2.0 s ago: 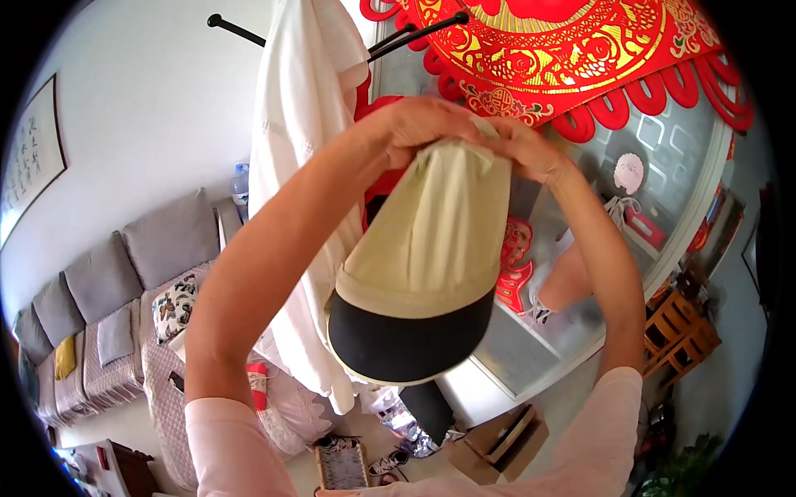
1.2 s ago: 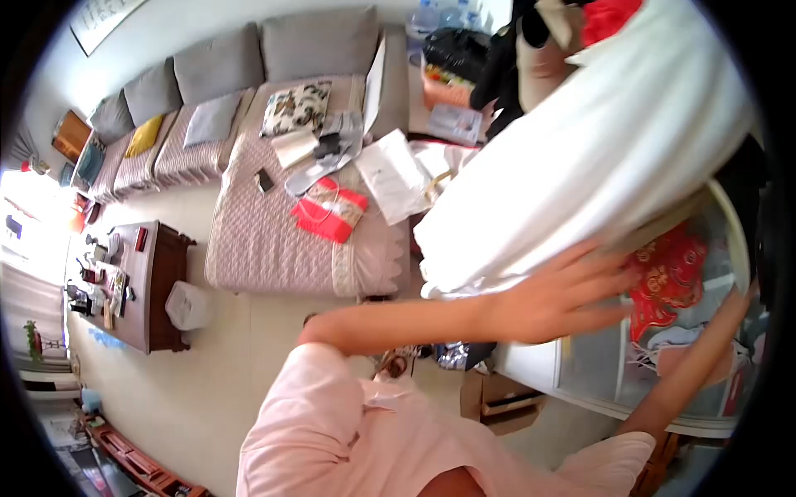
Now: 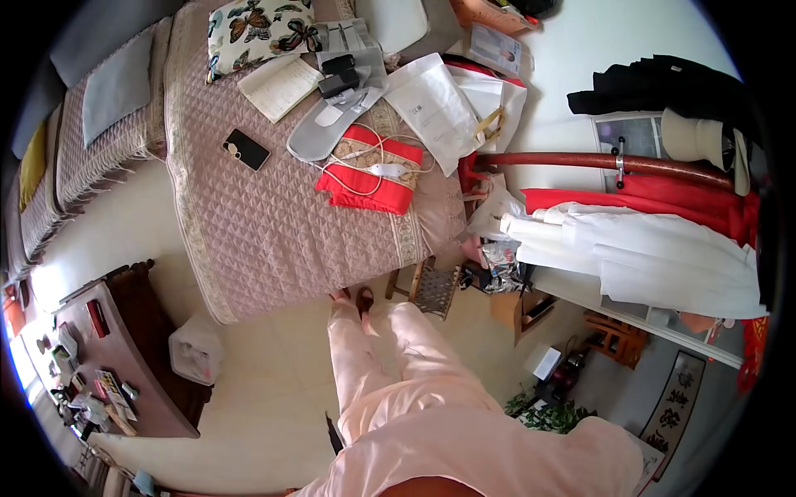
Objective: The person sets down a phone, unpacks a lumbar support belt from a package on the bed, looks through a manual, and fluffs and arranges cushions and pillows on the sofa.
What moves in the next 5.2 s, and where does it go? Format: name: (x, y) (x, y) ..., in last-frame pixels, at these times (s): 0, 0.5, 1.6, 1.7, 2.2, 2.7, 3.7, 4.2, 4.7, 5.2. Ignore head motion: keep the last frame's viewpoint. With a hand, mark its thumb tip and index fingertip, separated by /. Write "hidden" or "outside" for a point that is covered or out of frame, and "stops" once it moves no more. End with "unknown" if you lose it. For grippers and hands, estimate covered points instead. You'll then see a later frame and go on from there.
white packaging bag with leaf logo: (433, 112) (433, 112) (438, 100) (446, 101) (467, 115) (349, 190) (263, 228) (216, 304) (232, 197) (242, 166)
left hand: (331, 416)/(335, 417) (301, 396)/(302, 396) (393, 133)/(389, 126) (404, 123)/(400, 116) (409, 156)/(406, 155) (293, 246)/(295, 251) (227, 267)/(231, 257) (216, 341)/(209, 328) (219, 225)/(212, 212) (235, 182)/(229, 179)
right hand: (497, 432)/(498, 432) (478, 397)/(478, 398) (453, 140)/(453, 133) (465, 137)/(464, 131) (509, 147)/(503, 147) (408, 189)/(404, 190) (308, 274)/(276, 252) (226, 290)/(229, 283) (285, 152)/(282, 149) (342, 90)/(336, 77)

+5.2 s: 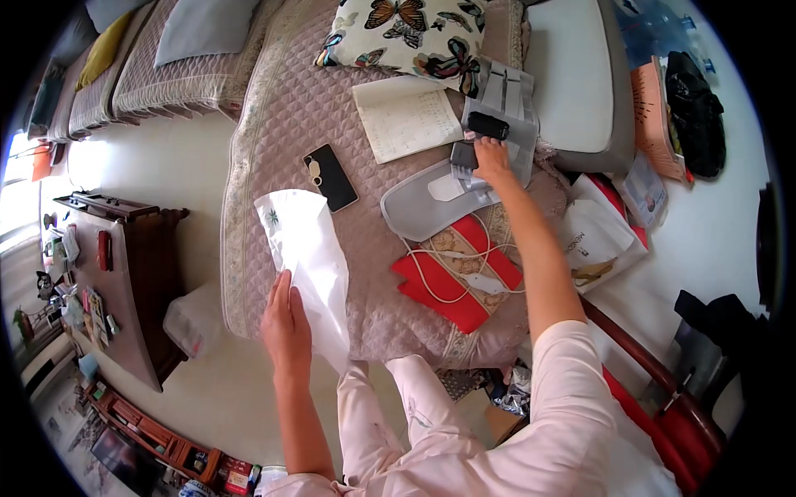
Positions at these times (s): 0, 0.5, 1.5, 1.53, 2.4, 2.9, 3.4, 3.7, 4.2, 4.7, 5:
white packaging bag with leaf logo: (311, 267) (300, 245) (309, 320) (306, 316) (344, 287) (348, 279) (341, 295) (317, 318) (192, 435) (135, 420) (135, 419)
dark gray rectangular box: (470, 155) (358, 311) (325, 271) (321, 282) (351, 262) (349, 255) (337, 281) (309, 309) hidden hidden hidden
small black case: (488, 125) (488, 125) (488, 125) (488, 125) (485, 127) (456, 154) (459, 172) (368, 334) (229, 407) (114, 415) (118, 307)
left hand: (293, 291)/(287, 275) (306, 300)/(302, 284) (260, 361)/(264, 370) (256, 356)/(261, 368) (279, 346)/(281, 345) (284, 340)/(286, 334) (288, 348)/(287, 339) (275, 356)/(278, 357) (195, 453)/(198, 458) (153, 456)/(151, 455) (148, 454)/(146, 450)
right hand: (479, 168)/(480, 147) (375, 313)/(352, 293) (331, 300)/(331, 278) (334, 300)/(332, 279) (488, 135)/(496, 120) (461, 149)/(460, 143) (460, 172)/(458, 156) (368, 334)/(356, 314) (249, 400)/(238, 377) (111, 406)/(110, 403) (117, 306)/(119, 301)

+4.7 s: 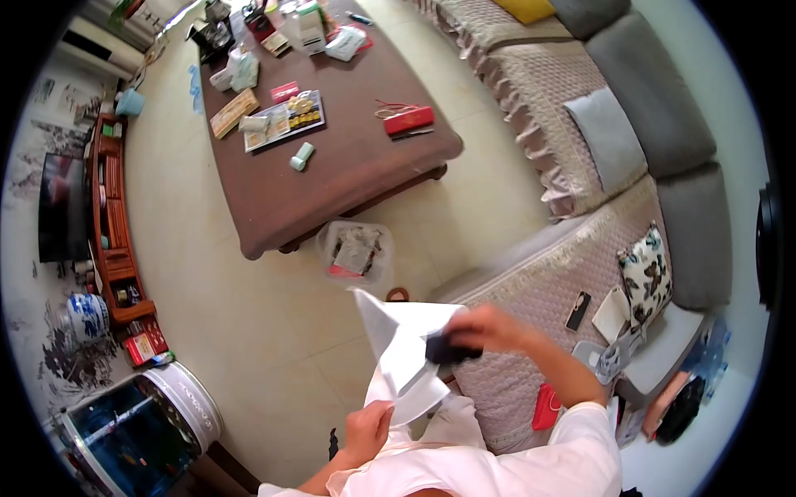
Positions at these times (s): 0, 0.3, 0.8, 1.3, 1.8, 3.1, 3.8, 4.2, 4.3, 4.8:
white packaging bag with leaf logo: (404, 352) (325, 326) (349, 328) (487, 385) (548, 419) (566, 384) (572, 380) (571, 383) (570, 381) (563, 380)
dark gray rectangular box: hidden hidden (347, 305) (492, 400) (583, 445) hidden hidden hidden hidden hidden
small black case: (453, 348) (369, 175) (348, 154) stops
gray lumbar support belt: (607, 360) (607, 360) (607, 360) (607, 360) (607, 360) (607, 360) (631, 391) (587, 445) (580, 452) (556, 414)
left hand: (391, 411)/(392, 408) (312, 383)/(311, 374) (308, 367)/(305, 374) (475, 425)/(478, 423) (598, 417)/(595, 414) (590, 371)/(595, 367) (593, 365)/(596, 362) (596, 364)/(596, 363) (596, 364)/(595, 362) (587, 367)/(591, 359)
right hand: (452, 332)/(449, 325) (375, 176)/(377, 174) (357, 246)/(346, 233) (504, 393)/(507, 391) (554, 446)/(542, 449) (568, 423)/(566, 425) (635, 406)/(631, 403) (590, 472)/(584, 470) (587, 476)/(581, 474) (556, 432)/(550, 437)

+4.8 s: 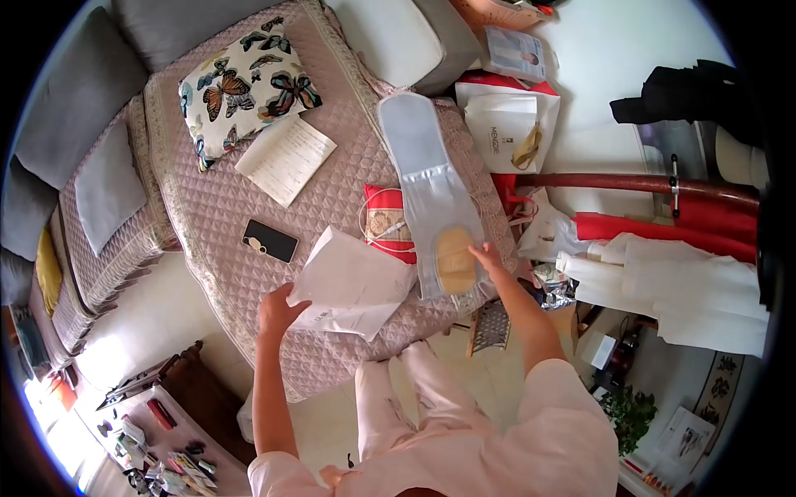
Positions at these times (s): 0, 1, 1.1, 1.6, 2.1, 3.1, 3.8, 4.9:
white packaging bag with leaf logo: (352, 286) (419, 235) (432, 200) (449, 130) (374, 134) stops
gray lumbar support belt: (445, 230) (529, 215) (543, 213) (567, 244) (431, 157) stops
white paper notebook: (286, 159) (286, 159) (286, 159) (286, 159) (286, 159) (295, 157) (323, 289) (364, 496)
left hand: (304, 301)/(295, 287) (487, 302)/(491, 292) (513, 260)/(514, 246) (437, 146)/(426, 147) (315, 198)/(305, 199) (261, 159)/(256, 149) (309, 348)/(298, 332) outside
right hand: (469, 245)/(481, 243) (586, 201)/(578, 196) (599, 199)/(591, 192) (599, 203)/(593, 200) (454, 140)/(458, 121) (439, 307)/(435, 304) (362, 284)/(350, 282) outside/(428, 490)

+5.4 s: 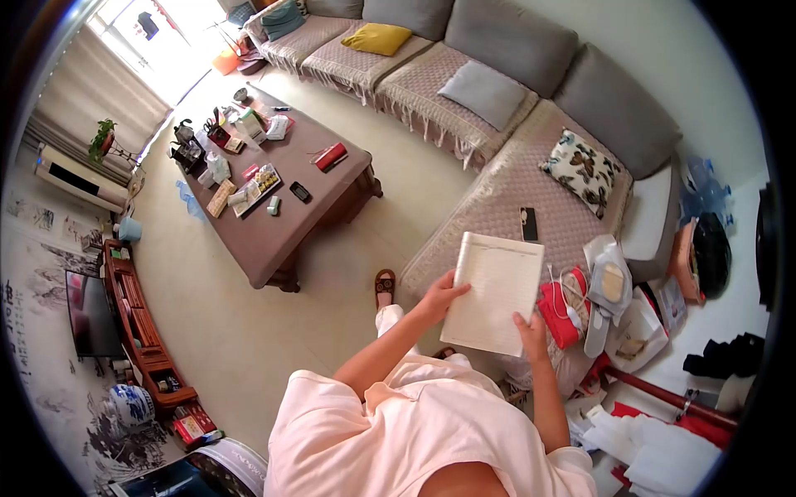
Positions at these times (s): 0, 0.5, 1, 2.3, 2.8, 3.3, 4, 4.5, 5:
white paper notebook: (493, 293) (312, 171) (289, 161) stops
black phone with gold ornament: (529, 225) (529, 225) (529, 225) (529, 225) (517, 223) (463, 144) (295, 144) stops
left hand: (467, 284)/(467, 272) (306, 175)/(309, 176) (294, 176)/(297, 178) (487, 144)/(486, 146) (475, 172)/(476, 175) (460, 141)/(460, 146) (297, 145)/(301, 148) (290, 170)/(293, 176) (325, 125)/(324, 125)
right hand: (516, 314)/(515, 308) (434, 262)/(434, 262) (439, 242)/(438, 247) (526, 215)/(535, 219) (516, 217)/(526, 221) (465, 136)/(465, 140) (422, 133)/(423, 135) (430, 116)/(431, 119) (454, 96)/(454, 97)

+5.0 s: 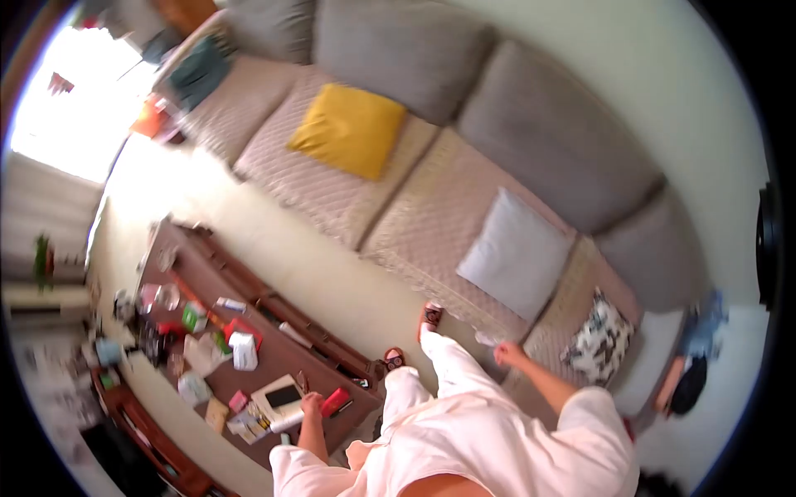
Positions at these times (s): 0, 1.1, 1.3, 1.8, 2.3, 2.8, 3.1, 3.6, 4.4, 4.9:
light gray throw pillow: (516, 255) (517, 248) (525, 259) (489, 257) (519, 257) (485, 260) (511, 271) (617, 366) stops
large gray sofa back cushion: (557, 134) (557, 134) (557, 134) (557, 134) (557, 134) (557, 134) (557, 134) (557, 134) (588, 162) (538, 217)
left hand: (319, 394)/(317, 392) (504, 249)/(498, 248) (521, 232)/(512, 232) (424, 222)/(414, 218) (527, 207)/(519, 198) (468, 241)/(455, 241) (506, 235)/(500, 236) (604, 175)/(611, 158) (612, 150)/(609, 146) (548, 280)/(547, 278)
right hand: (495, 353)/(495, 356) (531, 281)/(528, 284) (552, 282)/(547, 290) (552, 298)/(548, 301) (516, 322)/(515, 325) (529, 279)/(525, 279) (553, 298)/(548, 301) (613, 419)/(615, 420) (526, 406)/(524, 405) (572, 356)/(572, 355)

